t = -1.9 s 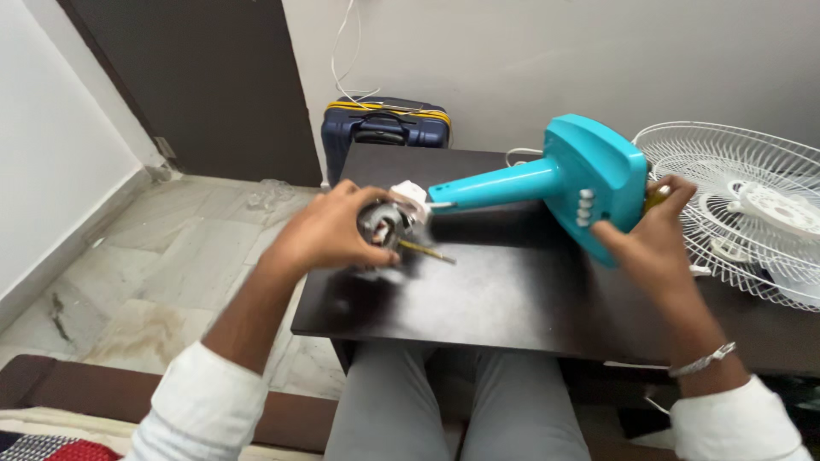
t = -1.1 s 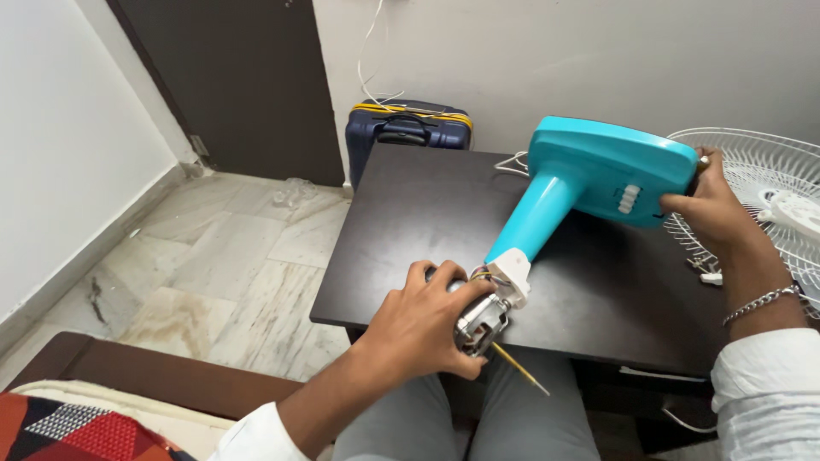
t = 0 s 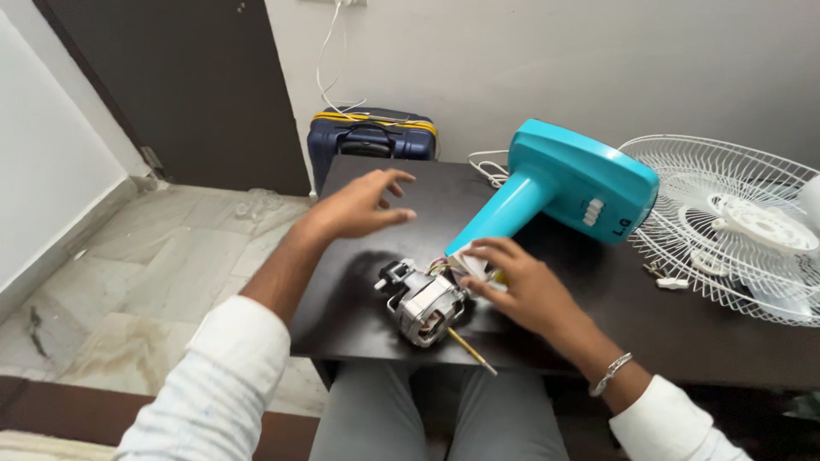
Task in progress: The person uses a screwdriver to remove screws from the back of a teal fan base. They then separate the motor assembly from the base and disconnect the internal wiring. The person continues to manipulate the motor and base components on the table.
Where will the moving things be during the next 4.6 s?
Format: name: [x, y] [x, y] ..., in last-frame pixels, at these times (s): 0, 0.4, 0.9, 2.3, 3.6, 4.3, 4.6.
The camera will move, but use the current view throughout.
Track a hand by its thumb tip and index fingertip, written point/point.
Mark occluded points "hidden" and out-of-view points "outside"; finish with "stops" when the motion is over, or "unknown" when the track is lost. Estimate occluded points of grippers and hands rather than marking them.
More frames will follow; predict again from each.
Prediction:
teal fan base: [543, 187] [543, 187] [543, 187] [543, 187] [479, 167] [482, 174] [482, 174]
metal fan motor with white bracket: [428, 305] [393, 347] [368, 391] [442, 320] [440, 325] stops
yellow screwdriver: [498, 275] [463, 310] [434, 351] [512, 272] [576, 141] [608, 223] [606, 262]
white power cord: [489, 169] [489, 169] [423, 178] [424, 207] [411, 210] stops
left hand: [410, 221]/[411, 180] [380, 177]/[400, 164] [430, 202]/[431, 185] [427, 227]/[424, 211] [472, 226]/[442, 217] [390, 206]/[383, 188] [417, 225]/[404, 209]
right hand: [465, 284]/[467, 251] [430, 329]/[430, 277] [407, 375]/[402, 318] [480, 290]/[478, 236] [545, 167]/[563, 120] [592, 223]/[611, 189] [592, 265]/[606, 237]

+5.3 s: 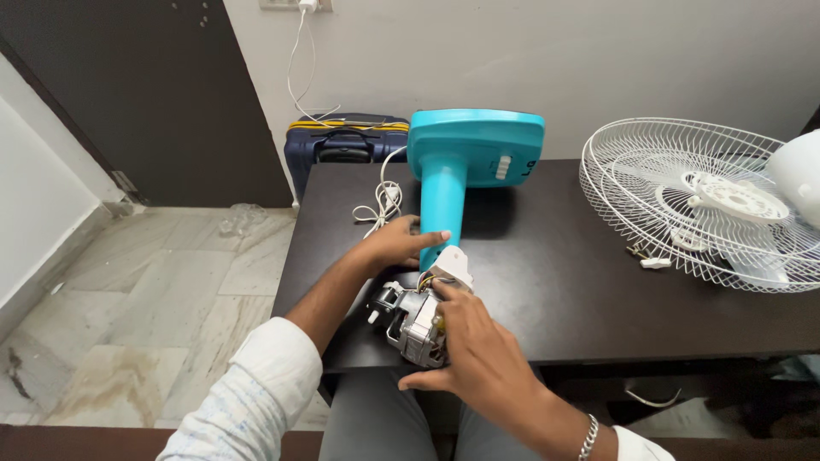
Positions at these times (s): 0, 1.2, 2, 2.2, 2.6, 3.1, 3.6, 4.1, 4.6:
teal fan base: [450, 170] [402, 156] [349, 206] [351, 204] [351, 204] [351, 204] [341, 208] [333, 223] [333, 222]
metal fan motor with white bracket: [420, 323] [479, 317] [530, 260] [534, 259] [530, 257] [530, 261] [535, 256] [532, 250] [534, 248]
yellow screwdriver: [441, 324] [494, 298] hidden hidden hidden hidden [619, 224] [594, 254] [597, 251]
white power cord: [382, 207] [382, 207] [382, 207] [382, 207] [360, 255] [316, 330] stops
left hand: [446, 236]/[431, 226] [425, 198]/[420, 205] [447, 230]/[438, 230] [446, 277]/[426, 253] [341, 298]/[347, 290] [441, 294]/[451, 239] [470, 270]/[480, 216] [471, 271]/[476, 223] [471, 266]/[471, 223]
right hand: [403, 385]/[437, 286] [510, 350]/[469, 286] [548, 245]/[520, 242] [544, 235]/[513, 237] [550, 235]/[539, 247] [553, 237]/[546, 244] [609, 239]/[609, 212] [583, 270]/[583, 255] [637, 281]/[646, 264]

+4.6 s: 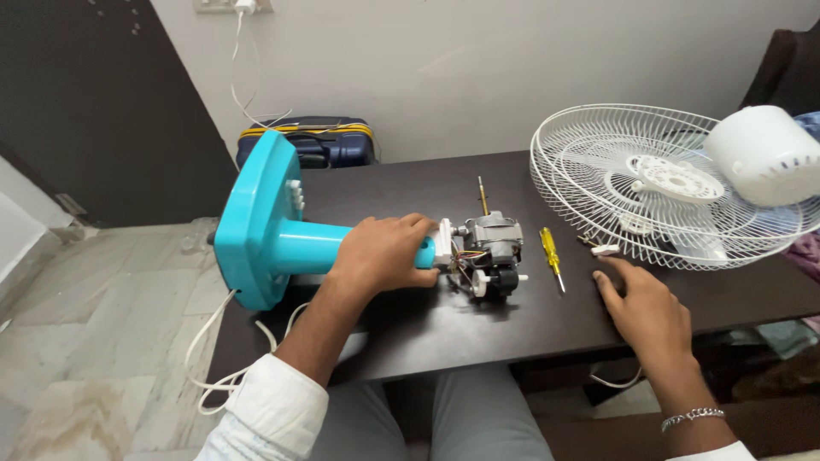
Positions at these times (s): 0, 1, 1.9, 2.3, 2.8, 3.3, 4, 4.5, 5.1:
white wing screw: [605, 250] [617, 253] [616, 279] [623, 295] [599, 214] [535, 205] [468, 199] [489, 199] [482, 205]
left hand: [431, 274]/[428, 230] [432, 273]/[428, 226] [430, 274]/[430, 229] [445, 272]/[442, 215] [561, 409]/[561, 341] [410, 279]/[420, 266] [380, 236]/[391, 237] [374, 267]/[368, 233] [376, 269]/[376, 241]
right hand: [594, 274]/[603, 255] [602, 272]/[620, 274] [600, 282]/[608, 275] [608, 292]/[614, 287] [641, 204]/[619, 184] [475, 233]/[492, 206] [460, 244]/[470, 216] [486, 241]/[494, 216] [473, 299]/[460, 226]

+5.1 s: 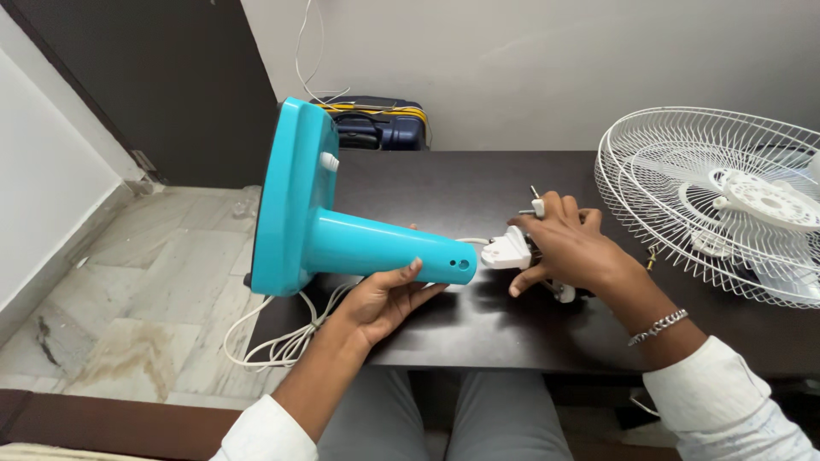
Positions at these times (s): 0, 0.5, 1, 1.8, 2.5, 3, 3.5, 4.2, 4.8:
metal fan motor with white bracket: [553, 254] [558, 234] stops
white wing screw: [537, 207] [546, 253] [528, 261] [524, 262] [513, 270] [508, 268] [507, 267] [508, 262] [505, 250]
left hand: [417, 261]/[419, 232] [416, 257]/[423, 227] [420, 259]/[424, 227] [422, 264]/[428, 230] [420, 264]/[436, 248] stops
right hand: [512, 303]/[508, 226] [491, 288]/[494, 268] [480, 287]/[481, 260] [501, 284]/[486, 262] [498, 271]/[489, 268] [493, 271]/[478, 268] [491, 267]/[481, 264] [494, 265]/[477, 263] [500, 265]/[501, 262]

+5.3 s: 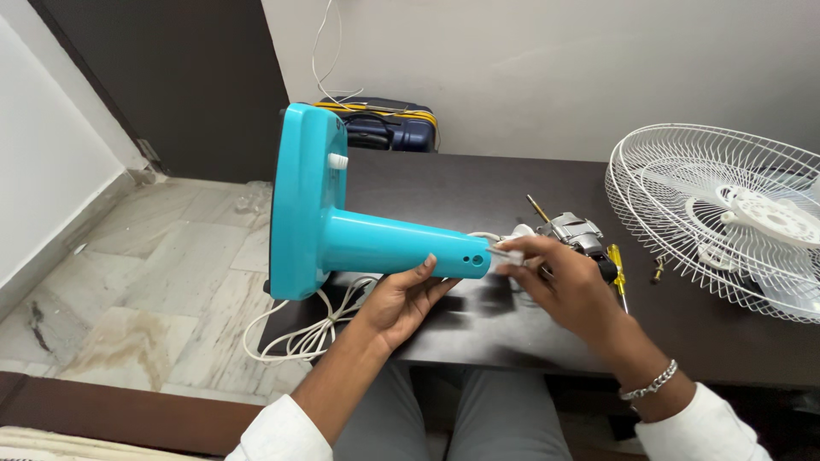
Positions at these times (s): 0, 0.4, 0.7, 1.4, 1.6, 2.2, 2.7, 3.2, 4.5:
white wing screw: [511, 256] [478, 256] [471, 259] [469, 258] [474, 262] stops
right hand: [508, 276]/[512, 245] [485, 271]/[487, 247] [481, 273]/[480, 251] [470, 275]/[477, 257] [460, 286]/[488, 248] [466, 302]/[501, 245] [470, 298]/[496, 266] [580, 256]/[605, 242] [647, 294]/[656, 288]

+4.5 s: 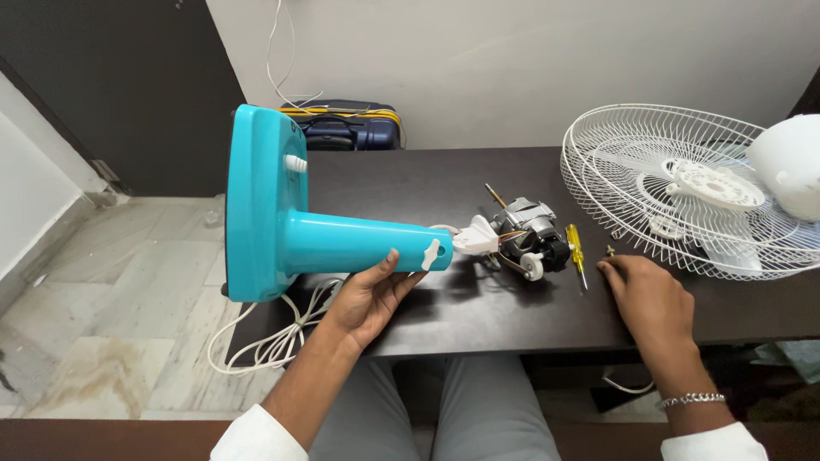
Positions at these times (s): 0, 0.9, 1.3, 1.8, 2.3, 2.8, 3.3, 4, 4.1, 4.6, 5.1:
teal fan base: [295, 236] [319, 209] [324, 218] stops
white wing screw: [432, 254] [428, 239] [432, 258] [435, 271] stops
small brass bolt: [610, 252] [495, 248] [496, 239] [495, 240] [435, 306] [428, 305] [419, 306] [419, 308] stops
left hand: [392, 250]/[406, 244] [388, 257]/[395, 246] [396, 266]/[406, 261] [393, 295]/[382, 307] [426, 313]/[436, 297] [427, 312]/[432, 290] [429, 313]/[422, 296] [430, 312]/[420, 304] [424, 311]/[419, 300] [430, 300]/[421, 305] [431, 300]/[422, 307]
right hand: [602, 267]/[611, 260] [510, 250]/[510, 233] [507, 246]/[509, 233] [508, 251]/[507, 233] [452, 306]/[446, 299] [449, 309]/[448, 298] [444, 311]/[444, 301] stops

